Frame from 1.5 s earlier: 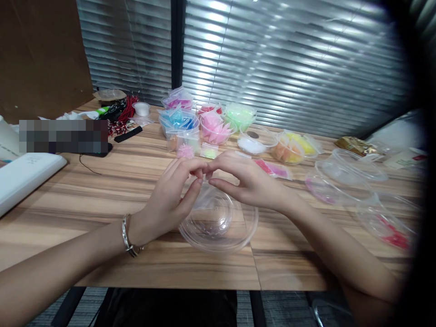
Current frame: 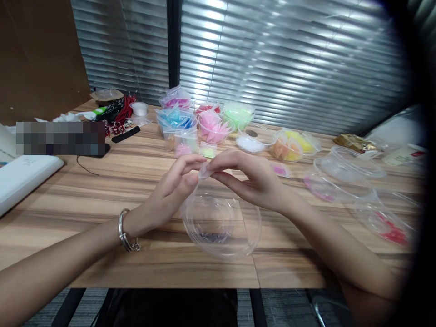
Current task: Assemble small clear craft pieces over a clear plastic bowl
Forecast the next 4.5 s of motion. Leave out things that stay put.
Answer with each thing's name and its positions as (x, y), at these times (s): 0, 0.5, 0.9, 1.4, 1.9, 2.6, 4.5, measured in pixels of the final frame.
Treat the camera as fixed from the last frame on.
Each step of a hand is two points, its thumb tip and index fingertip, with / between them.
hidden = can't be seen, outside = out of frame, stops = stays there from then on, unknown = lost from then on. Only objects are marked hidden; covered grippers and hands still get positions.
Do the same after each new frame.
small clear zip bag: (202, 178) (199, 179) (200, 182) (201, 189) (202, 186) (211, 190) (204, 196)
clear plastic bowl: (221, 221) (221, 221) (222, 219) (226, 212) (226, 212) (226, 212) hidden
left hand: (195, 178)/(207, 161) (200, 175)/(202, 153) (197, 179)/(205, 160) (199, 180)/(207, 163) (199, 186)/(196, 154) (211, 204)/(211, 163) (201, 210)/(215, 176)
right hand: (217, 176)/(207, 173) (224, 176)/(209, 167) (226, 195)/(215, 204) (210, 194)/(206, 198) (219, 189)/(213, 191) (225, 179)/(215, 174) unknown

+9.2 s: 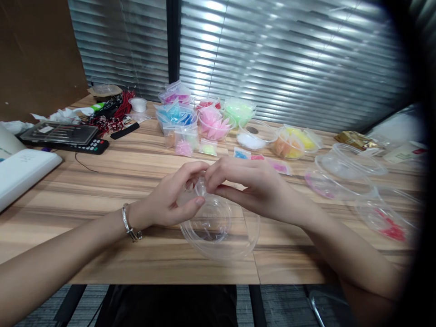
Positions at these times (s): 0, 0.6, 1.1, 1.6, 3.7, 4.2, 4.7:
right hand: (215, 192)/(211, 197) (214, 192)/(210, 195) (232, 192)/(226, 207) (215, 227)/(207, 233) (222, 211)/(226, 223) (232, 216)/(235, 222) (214, 190)/(206, 192)

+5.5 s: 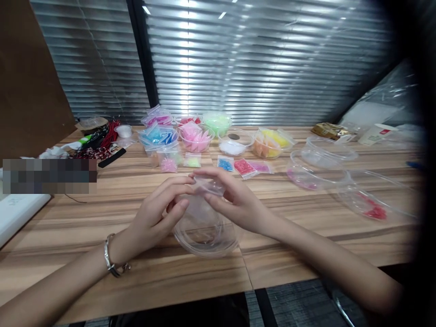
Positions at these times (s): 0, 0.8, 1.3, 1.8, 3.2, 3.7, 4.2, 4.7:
small clear zip bag: (206, 191) (229, 195) (220, 213) (211, 215) (216, 212) stops
clear plastic bowl: (206, 225) (206, 225) (194, 233) (177, 242) stops
right hand: (205, 196)/(195, 170) (235, 192)/(222, 178) (228, 227)/(207, 198) (219, 236)/(206, 196) (226, 235)/(218, 189) (228, 235)/(219, 189) (231, 236)/(222, 187) (222, 235)/(223, 185)

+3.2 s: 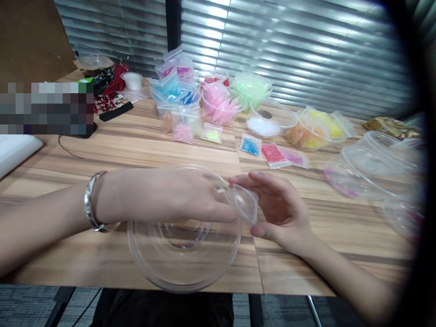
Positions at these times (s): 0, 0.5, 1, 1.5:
small clear zip bag: (244, 204) (248, 207) stops
left hand: (219, 222)/(246, 232) (214, 207)/(214, 221) (215, 196)/(215, 213) (244, 202)/(247, 200)
right hand: (250, 235)/(254, 176) (256, 237)/(258, 176) (262, 241)/(262, 174) (247, 234)/(267, 172)

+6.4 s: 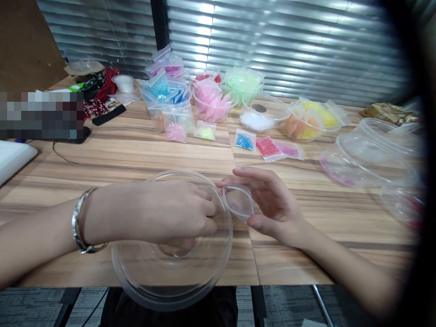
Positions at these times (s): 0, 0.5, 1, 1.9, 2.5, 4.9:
right hand: (243, 223)/(238, 171) (244, 225)/(239, 173) (242, 225)/(239, 172) (241, 233)/(243, 173) (240, 234)/(244, 173) (239, 228)/(235, 181)

